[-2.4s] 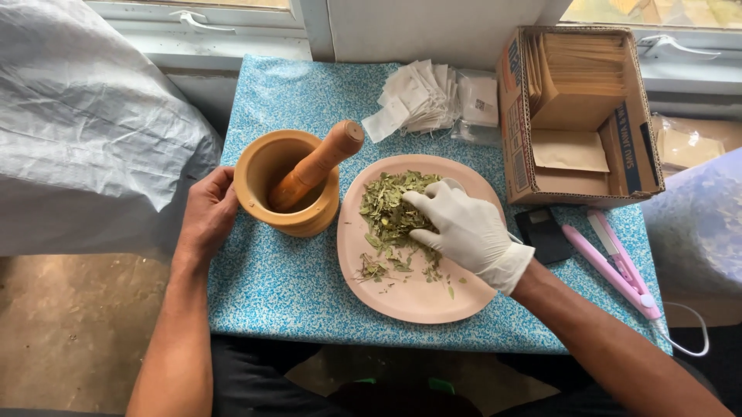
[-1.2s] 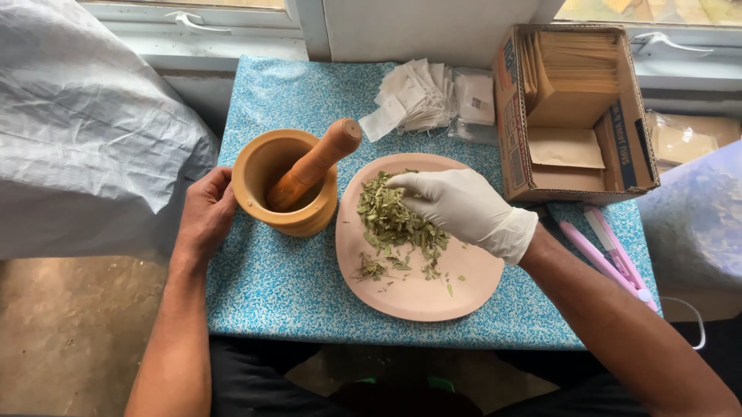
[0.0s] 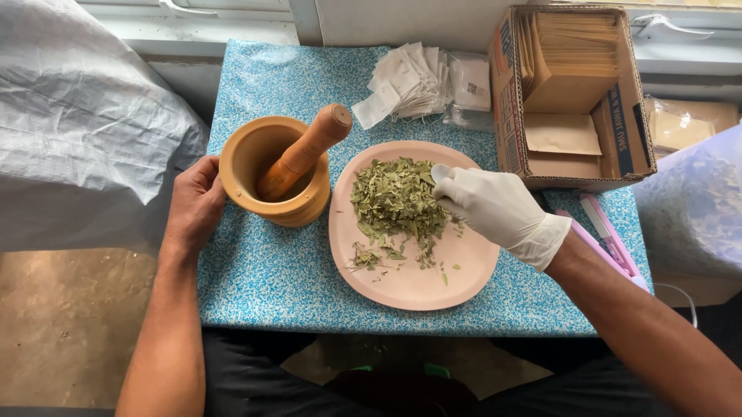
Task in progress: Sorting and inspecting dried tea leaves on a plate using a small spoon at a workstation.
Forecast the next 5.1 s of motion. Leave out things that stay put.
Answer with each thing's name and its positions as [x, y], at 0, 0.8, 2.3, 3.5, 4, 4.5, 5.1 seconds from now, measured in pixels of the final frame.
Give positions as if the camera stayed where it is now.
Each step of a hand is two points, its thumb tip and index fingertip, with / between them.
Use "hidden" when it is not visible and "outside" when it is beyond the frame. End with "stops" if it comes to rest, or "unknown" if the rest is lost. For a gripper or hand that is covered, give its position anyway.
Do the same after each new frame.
right hand: [441, 201]/[447, 200] [391, 242]/[397, 238] [412, 176]/[422, 172] [424, 183]/[424, 182] [410, 199]/[414, 197] [377, 245]/[388, 249] [446, 206]/[442, 191]

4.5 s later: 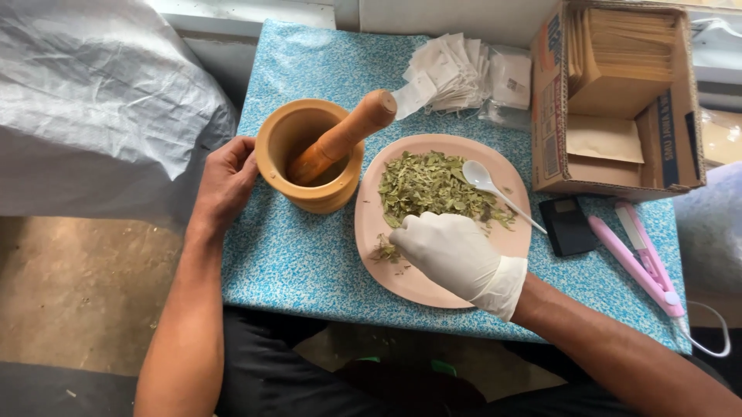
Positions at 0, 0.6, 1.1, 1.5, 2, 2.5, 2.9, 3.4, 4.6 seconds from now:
right hand: [401, 239]/[412, 243] [475, 204]/[472, 189] [461, 198]/[469, 193] [470, 188]/[473, 186] [464, 195]/[469, 192] [392, 257]/[401, 250] [472, 159]/[461, 160] [478, 188]/[474, 190] [471, 180]/[467, 178]

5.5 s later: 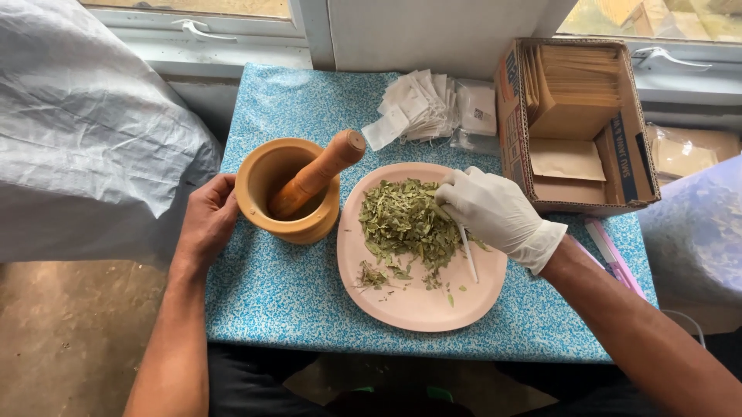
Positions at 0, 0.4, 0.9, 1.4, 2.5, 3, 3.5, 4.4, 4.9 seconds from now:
pile of dried tea leaves: [407, 220] [406, 221] [407, 222] [407, 221] [409, 219] [401, 219] [401, 218] [391, 219] [402, 218]
right hand: [447, 208]/[448, 204] [439, 210]/[436, 206] [445, 207]/[430, 203] [443, 206]/[427, 198] [457, 262]/[470, 252] [436, 246]/[428, 207] [427, 196]/[417, 193] [410, 236]/[402, 207] [440, 227]/[437, 223]

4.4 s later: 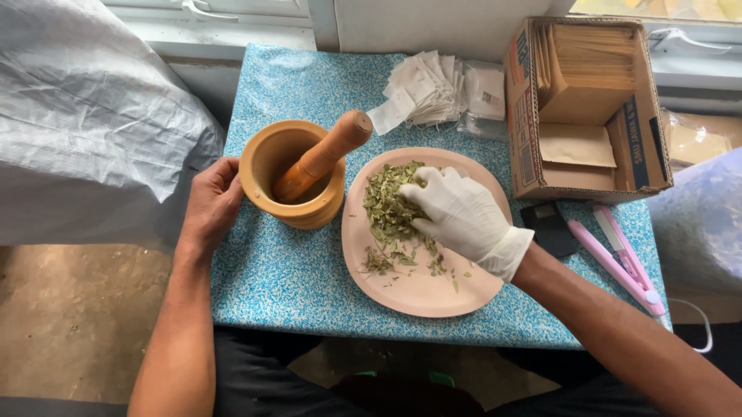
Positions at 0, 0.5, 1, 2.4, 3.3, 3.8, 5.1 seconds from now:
pile of dried tea leaves: [397, 204] [407, 203] [403, 203] [409, 204] [401, 208] [404, 208] [418, 204]
right hand: [415, 222]/[407, 192] [446, 212]/[443, 209] [414, 215]/[407, 179] [446, 195]/[430, 190] [404, 186]/[397, 189] [412, 190]/[418, 183] [487, 194]/[477, 185]

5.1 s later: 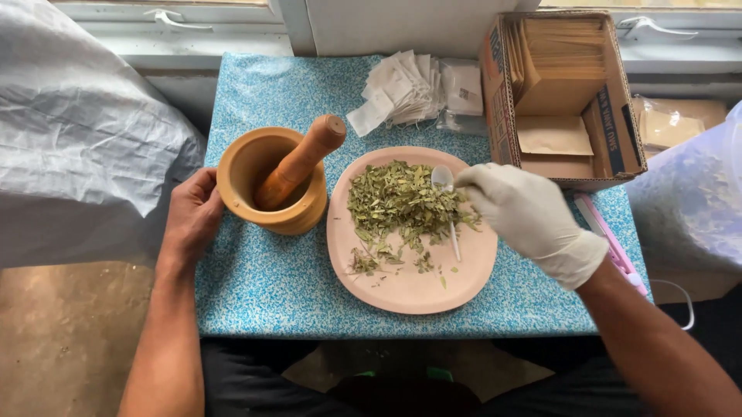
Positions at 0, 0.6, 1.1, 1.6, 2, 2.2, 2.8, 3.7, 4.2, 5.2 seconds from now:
white plastic spoon: [448, 208] [447, 201] [442, 197] [463, 185] [466, 244] [468, 265] [410, 238] [488, 170] [466, 193] [468, 174]
left hand: [240, 177]/[246, 181] [238, 175]/[246, 180] [234, 174]/[243, 177] [127, 235]/[143, 261] [314, 286]/[308, 297] [325, 265]/[324, 281] [327, 246]/[327, 242] [333, 247]/[337, 239] [332, 248]/[329, 240] [330, 251]/[325, 232]
right hand: [468, 188]/[458, 180] [453, 232]/[472, 233] [469, 218]/[484, 219] [479, 197]/[489, 192] [506, 243]/[500, 239] [505, 259]/[503, 256] [450, 242]/[462, 237] [530, 191]/[528, 189] [496, 216]/[506, 221] [486, 188]/[503, 201]

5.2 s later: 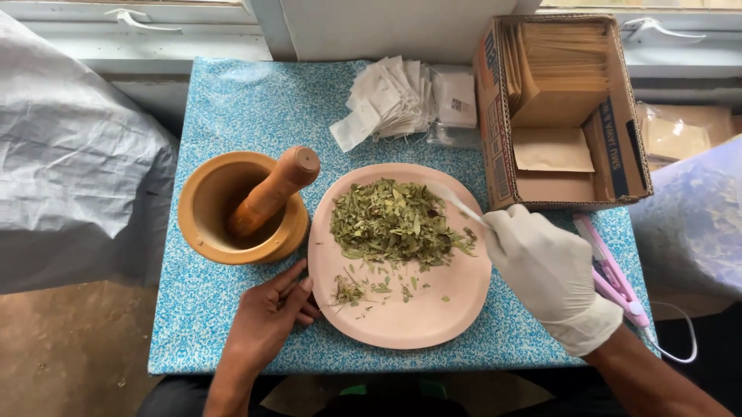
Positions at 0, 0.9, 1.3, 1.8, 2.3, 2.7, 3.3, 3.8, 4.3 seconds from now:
white plastic spoon: [459, 205] [500, 242] [487, 232] [479, 260] [418, 278] [421, 269] stops
left hand: [311, 283]/[306, 258] [313, 302]/[305, 256] [313, 306]/[304, 257] [315, 306]/[308, 254] [317, 307]/[310, 254] [316, 306]/[310, 255] [317, 309]/[310, 257] [318, 309]/[311, 257] [297, 304]/[298, 305]
right hand: [479, 216]/[497, 230] [538, 260]/[538, 271] [521, 244]/[527, 261] [522, 279]/[522, 291] [464, 291]/[461, 283] [456, 251]/[455, 240] [414, 226]/[423, 223] [438, 217]/[442, 216] [358, 283]/[366, 289]

